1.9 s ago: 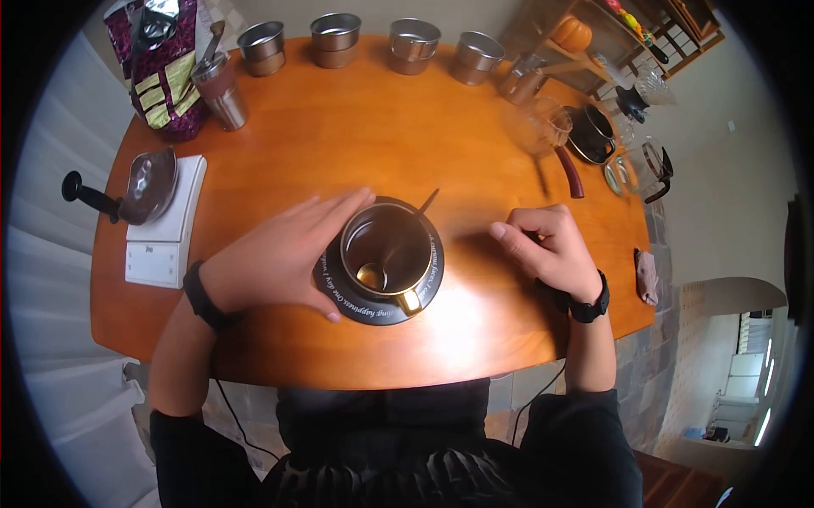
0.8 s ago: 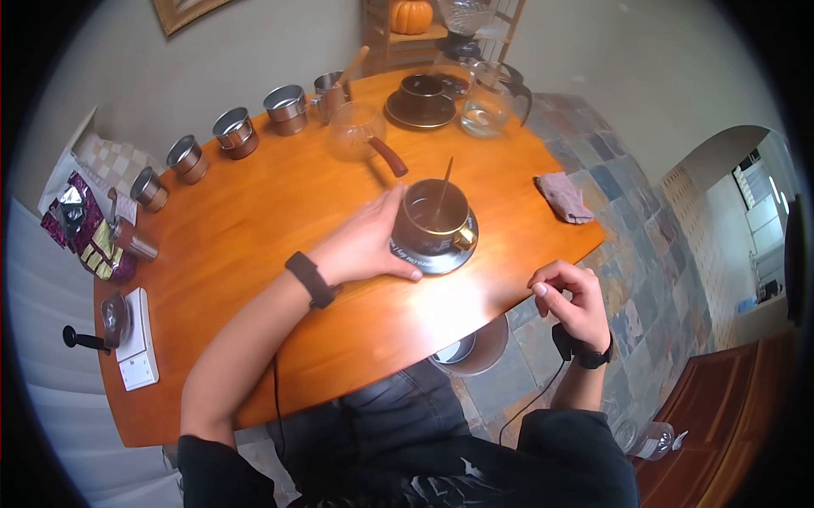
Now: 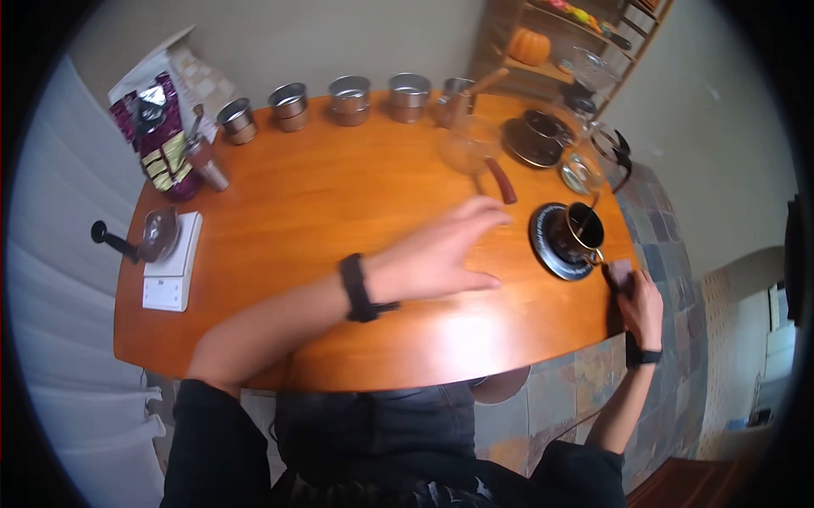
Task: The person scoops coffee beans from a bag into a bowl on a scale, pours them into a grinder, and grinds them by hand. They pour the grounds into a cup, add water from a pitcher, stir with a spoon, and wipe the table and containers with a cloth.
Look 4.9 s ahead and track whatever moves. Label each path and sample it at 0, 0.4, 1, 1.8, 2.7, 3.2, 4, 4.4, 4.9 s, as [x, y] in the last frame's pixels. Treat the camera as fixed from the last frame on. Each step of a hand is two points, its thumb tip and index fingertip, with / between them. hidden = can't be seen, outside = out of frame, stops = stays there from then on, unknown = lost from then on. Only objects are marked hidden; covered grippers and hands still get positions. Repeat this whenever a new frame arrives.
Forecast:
mauve cloth: [619, 273] [532, 352] [446, 342] [452, 327] [255, 241] [285, 237] [299, 239] [297, 259] [293, 278]
steel cup with tan band: [238, 121] [238, 121] [235, 119] [262, 163] [241, 264] [257, 261] [259, 221] [262, 243] [239, 284]
left hand: [490, 280]/[506, 208] [271, 124]/[242, 124] [259, 117]/[214, 130] [294, 191]/[257, 139] [262, 311]/[263, 224] [263, 298]/[286, 240] [261, 228]/[271, 205] [282, 266]/[270, 200] [217, 299]/[299, 271]
right hand: [629, 295]/[630, 281] [554, 353]/[534, 330] [470, 331]/[435, 328] [480, 319]/[440, 309] [276, 249]/[244, 232] [297, 263]/[278, 254] [279, 189]/[265, 203] [288, 266]/[269, 256] [305, 293]/[286, 282]

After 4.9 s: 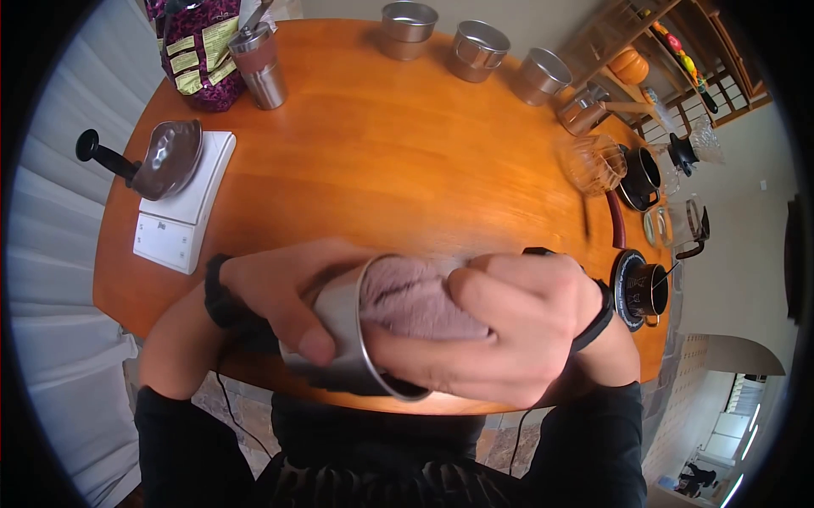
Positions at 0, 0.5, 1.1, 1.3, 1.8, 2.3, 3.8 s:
mauve cloth: [413, 302] [450, 217] [489, 118] [508, 102] [385, 150] [414, 148] [398, 243]
steel cup with tan band: [350, 328] [372, 288] [341, 160] [350, 192] [343, 221] [350, 202] [347, 148]
left hand: [324, 376]/[425, 294] [383, 342]/[418, 264] [367, 205]/[344, 118] [350, 172]/[371, 146] [316, 184]/[379, 143] [287, 195]/[367, 145] [353, 247]/[349, 146]
right hand: [442, 340]/[423, 324] [426, 303]/[426, 294] [526, 140]/[508, 135] [514, 152]/[514, 82] [447, 210]/[403, 148] [446, 227]/[432, 117] [458, 254]/[408, 241]

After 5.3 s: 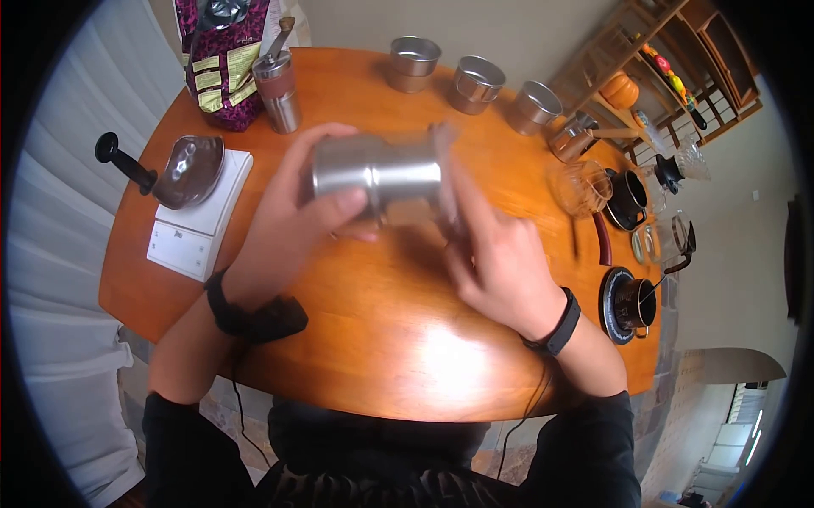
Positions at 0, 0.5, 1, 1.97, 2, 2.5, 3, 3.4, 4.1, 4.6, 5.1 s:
mauve cloth: [446, 180] [509, 323] [520, 372] [521, 367] [525, 366] [533, 336] [505, 251] [481, 261] [446, 275] [446, 255] [441, 320]
steel cup with tan band: [379, 180] [390, 121] [352, 55] [332, 54] stops
steel cup with tan band: [413, 63] [413, 63] [413, 63] [416, 61] [417, 59] [416, 139] [401, 231] [372, 266] [407, 239] [404, 232] [378, 341]
left hand: [359, 189]/[354, 131] [390, 132]/[378, 73] [365, 52]/[345, 27] [436, 70]/[393, 35] [437, 69]/[398, 39] [418, 182]/[417, 90] [401, 281]/[425, 181] [382, 322]/[418, 244] [400, 267]/[435, 209] [409, 274]/[428, 178] [395, 313]/[428, 305]
right hand: [463, 247]/[452, 160] [545, 345]/[514, 302] [547, 375]/[518, 346] [550, 374]/[523, 338] [553, 374]/[527, 336] [535, 359]/[528, 326] [527, 269]/[515, 241] [427, 272]/[403, 257] [425, 237]/[418, 247] [454, 290]/[411, 250] [441, 336]/[422, 330]

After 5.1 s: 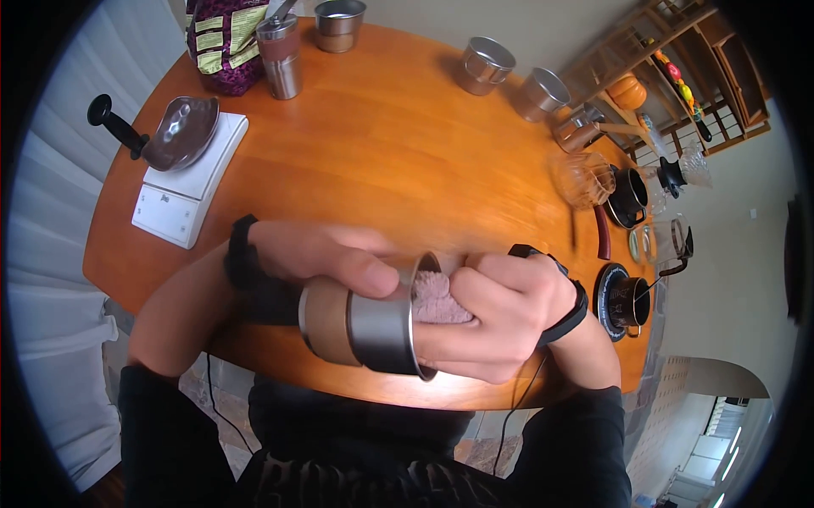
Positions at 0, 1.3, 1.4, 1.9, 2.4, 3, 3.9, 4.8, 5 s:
mauve cloth: [439, 298] [430, 139] [418, 134] [459, 144] [459, 140] [437, 194] [474, 118] [504, 217] [518, 289]
steel cup with tan band: [369, 317] [392, 190] [386, 194] [404, 171] [430, 190] [395, 126] [392, 128] [387, 117] [392, 110]
left hand: [392, 285]/[423, 283] [375, 139]/[412, 141] [367, 138]/[413, 145] [335, 140]/[388, 116] [400, 272]/[395, 87] [364, 174]/[399, 100] [334, 109]/[388, 104] [385, 153]/[359, 65] [396, 132]/[388, 63]
right hand: [438, 316]/[418, 307] [481, 178]/[467, 120] [455, 192]/[422, 137] [458, 204]/[441, 110] [480, 195]/[424, 136] [477, 200]/[470, 187] [471, 177]/[487, 90] [541, 274]/[534, 186] [547, 314]/[532, 251]

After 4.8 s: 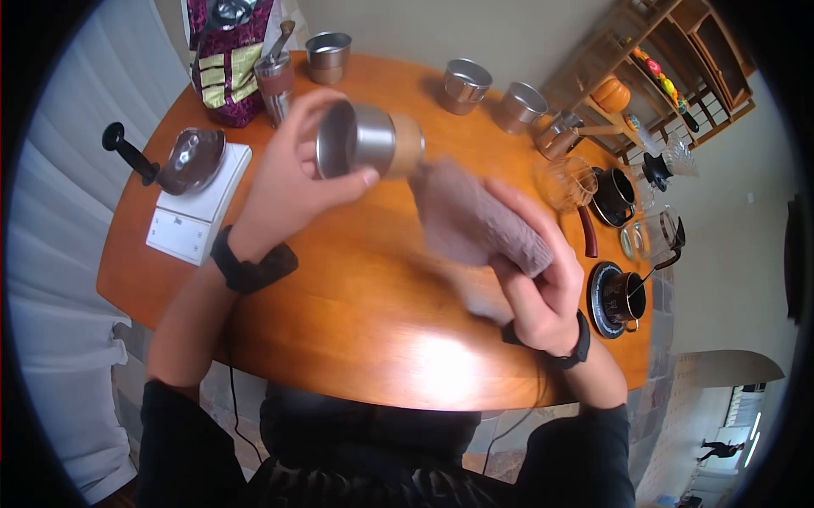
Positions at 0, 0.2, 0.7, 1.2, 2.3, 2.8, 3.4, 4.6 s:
mauve cloth: [473, 218] [503, 288] [513, 316] [523, 328] [537, 298] [443, 245] hidden [417, 294]
steel cup with tan band: [369, 142] [375, 135] [404, 68] [401, 65] [394, 63] stops
steel cup with folding handle and brown band: [464, 86] [464, 86] [464, 86] [464, 86] [460, 162] [372, 230] [356, 281] [357, 306]
left hand: [369, 173]/[344, 99] [381, 155]/[370, 94] [419, 67]/[388, 46] [418, 66]/[391, 28] [454, 199]/[477, 116] [366, 274]/[400, 179] [356, 323]/[391, 259] [341, 335]/[405, 280]
right hand: [515, 267]/[494, 188] [533, 310]/[512, 252] [542, 326]/[514, 283] [551, 339]/[520, 297] [560, 305]/[544, 266] [479, 274]/[466, 251] [394, 295]/[388, 286] [423, 341]/[404, 319]

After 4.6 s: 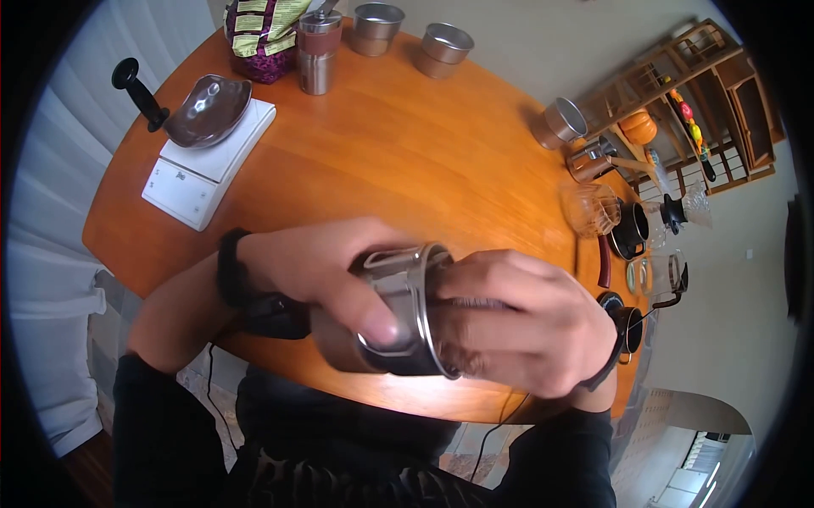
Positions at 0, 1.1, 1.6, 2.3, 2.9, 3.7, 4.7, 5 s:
mauve cloth: [464, 311] [481, 242] [464, 263] [416, 153] [465, 147] hidden [495, 220] [564, 134]
steel cup with folding handle and brown band: [388, 311] [416, 217] [416, 252] [384, 221] [397, 179] [413, 204] [386, 195] [396, 151]
left hand: [382, 351]/[440, 288] [398, 240]/[442, 170] [425, 312]/[455, 180] [371, 173]/[409, 161] [352, 126]/[410, 131] [401, 279]/[414, 102] [385, 275]/[431, 167] [388, 243]/[378, 78]
right hand: [461, 362]/[449, 337] [468, 193]/[444, 228] [507, 281]/[482, 275] [450, 226]/[437, 169] [462, 238]/[496, 129] [458, 250]/[407, 184] [528, 203]/[488, 180] [570, 187]/[573, 127]

